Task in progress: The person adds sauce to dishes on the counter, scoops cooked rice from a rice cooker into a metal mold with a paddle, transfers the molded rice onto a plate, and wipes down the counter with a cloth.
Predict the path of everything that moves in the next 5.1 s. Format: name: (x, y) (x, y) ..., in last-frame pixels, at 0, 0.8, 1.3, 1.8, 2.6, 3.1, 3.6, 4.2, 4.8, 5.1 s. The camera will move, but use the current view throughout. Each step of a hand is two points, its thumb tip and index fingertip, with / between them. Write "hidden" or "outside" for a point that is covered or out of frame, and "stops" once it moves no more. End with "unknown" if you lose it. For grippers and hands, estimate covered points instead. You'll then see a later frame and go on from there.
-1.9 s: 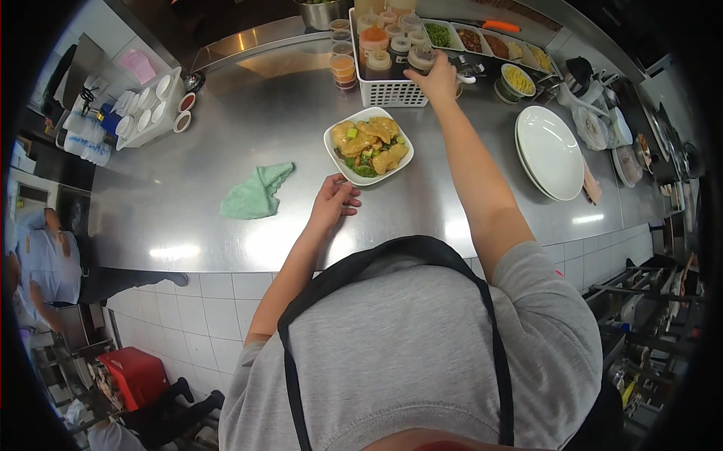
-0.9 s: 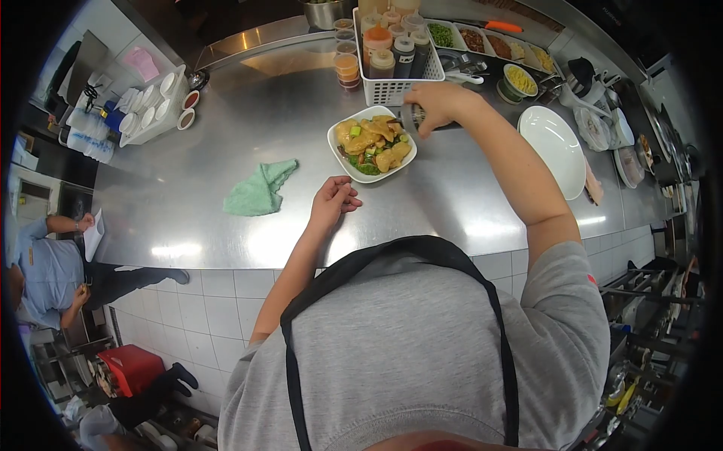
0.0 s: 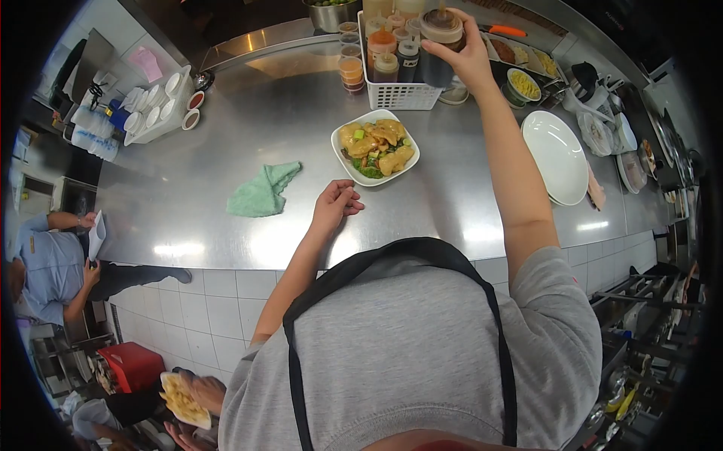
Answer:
dark sauce squeeze bottle: (438, 50) (427, 67) stops
white bowl of battered food with greens: (375, 148) (375, 148) (373, 148) (314, 119) (297, 104) (297, 104) (297, 104) (297, 104) (283, 78) (284, 76)
white bowl of pale fried pieces: (185, 400) (185, 400) (185, 400) (185, 400) (185, 400) (185, 400) (214, 156) (214, 158) (225, 104) (229, 102)
green cloth: (262, 191) (262, 191) (262, 191) (262, 191) (262, 191) (262, 191) (262, 191) (262, 191) (262, 191) (267, 217)
left hand: (349, 188)/(353, 185) (349, 187)/(353, 184) (307, 195)/(310, 189) (260, 212)/(261, 207) (275, 208)/(263, 201) (274, 207)/(262, 201) (218, 189)/(216, 192) (219, 184)/(212, 184) (229, 124)/(223, 126) (206, 172)/(213, 171)
right hand: (422, 49)/(439, 16) (418, 72)/(439, 46) (414, 145)/(407, 142) (343, 122)/(344, 119) outside outside (318, 151)/(310, 142) (314, 145)/(315, 136) (290, 100)/(297, 95) (293, 223)/(274, 209)

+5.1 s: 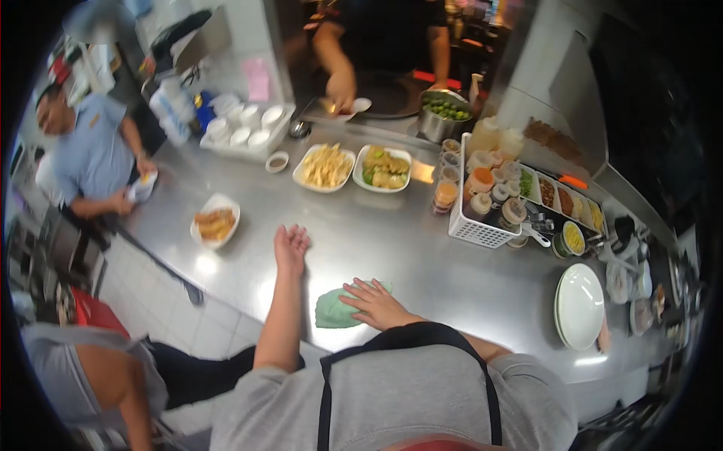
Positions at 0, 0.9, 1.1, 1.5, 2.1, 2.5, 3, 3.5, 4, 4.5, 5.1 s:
white bowl of spring rolls: (215, 222) (219, 234) (243, 242) (320, 233) (338, 223) stops
green cloth: (342, 307) (365, 311) (370, 312) (372, 311) (378, 294) (380, 291) stops
white paper order slip: hidden hidden hidden hidden hidden hidden hidden hidden (202, 44) (213, 142) (222, 91)
left hand: (281, 227)/(285, 226) (223, 248)/(226, 246) (239, 264)/(240, 261) (298, 253)/(298, 246) (314, 266)/(308, 250) (317, 290)/(306, 267) (267, 288)/(275, 267) (235, 224)/(240, 212) (210, 178)/(216, 166) (217, 142)/(210, 122) (230, 93)/(222, 86)

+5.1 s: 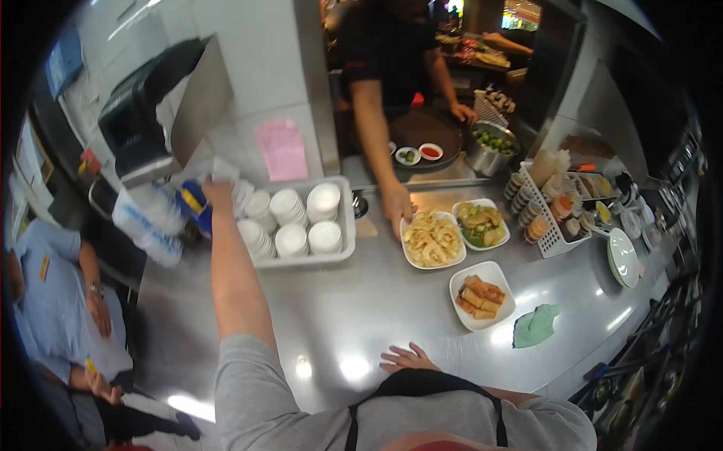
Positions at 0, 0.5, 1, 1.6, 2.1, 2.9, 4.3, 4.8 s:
white bowl of spring rolls: (481, 297) (481, 297) (481, 297) (481, 297) (457, 276) (374, 119) stops
green cloth: (535, 326) (535, 326) (537, 329) (538, 318) (536, 321) (536, 322) (548, 332) (565, 333)
white paper order slip: (217, 175) (233, 194) (233, 194) (233, 194) (233, 194) (233, 194) (233, 194) hidden
left hand: (229, 175)/(211, 168) (268, 231)/(227, 224) (387, 391)/(373, 372) (454, 366)/(442, 347) (451, 366)/(441, 346) (371, 274)/(367, 255) (438, 312)/(443, 291) (555, 341)/(561, 325)
right hand: (393, 380)/(383, 362) (393, 382)/(385, 367) (536, 344)/(545, 333) (523, 315)/(517, 314) (491, 308)/(485, 294) (513, 315)/(514, 303) (546, 348)/(554, 335) (560, 354)/(565, 342)

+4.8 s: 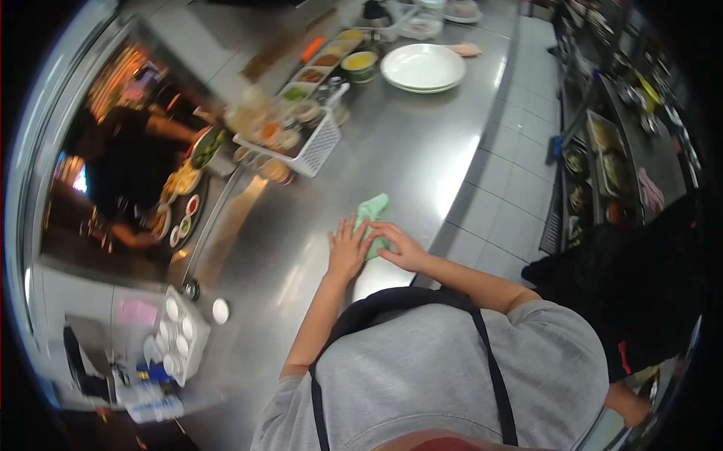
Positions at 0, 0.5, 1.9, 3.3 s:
green cloth: (373, 223) (353, 179) (355, 169) (355, 169)
left hand: (371, 240)/(365, 219) (373, 167)/(363, 148) (467, 45)/(461, 43) outside
right hand: (379, 251)/(374, 236) (555, 180)/(554, 178) (550, 48)/(549, 49) outside

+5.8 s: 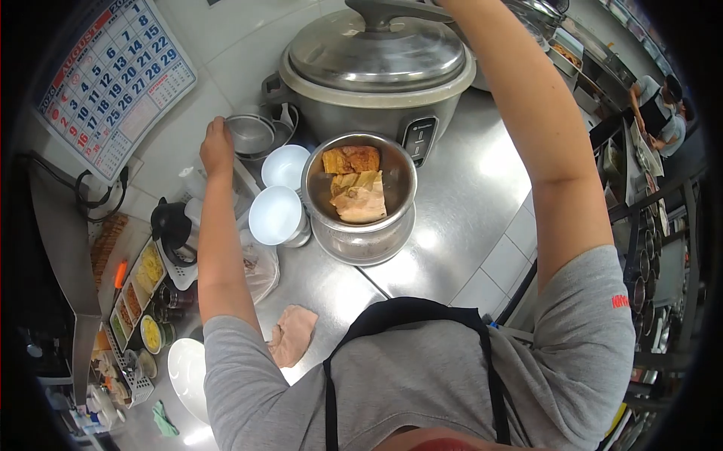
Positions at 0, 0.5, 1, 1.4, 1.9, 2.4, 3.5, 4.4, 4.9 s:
white rice paddle: hidden (451, 11) outside outside outside hidden hidden hidden hidden
round metal rice mold: hidden (242, 134) (246, 134) (240, 123) (175, 231) (455, 258) (480, 159) stops
steel rice cooker lid: (531, 16) (531, 16) (531, 16) (531, 16) (531, 16) (531, 16) outside outside outside

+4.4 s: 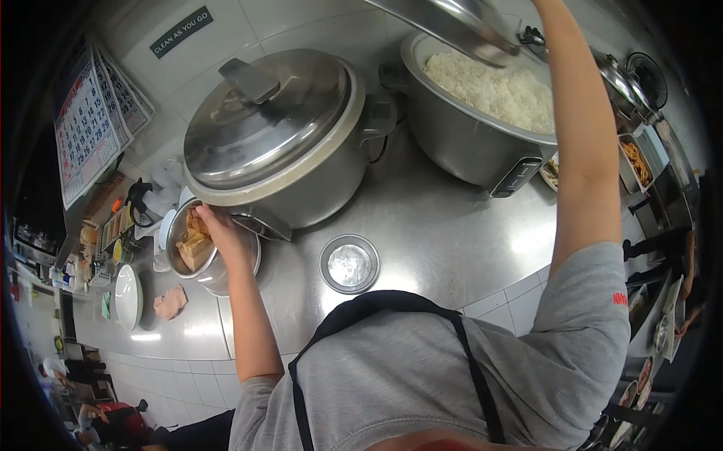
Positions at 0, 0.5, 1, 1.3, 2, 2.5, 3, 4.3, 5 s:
white rice paddle: hidden hidden (276, 23) (438, 19) (493, 148) (530, 96) (523, 85) (516, 77) (501, 60)
round metal rice mold: (350, 264) (350, 264) (350, 265) (346, 266) (460, 229) (509, 192) (520, 128) hidden (475, 55)
steel rice cooker lid: (372, 24) (285, 43) (299, 86) (307, 85) stops

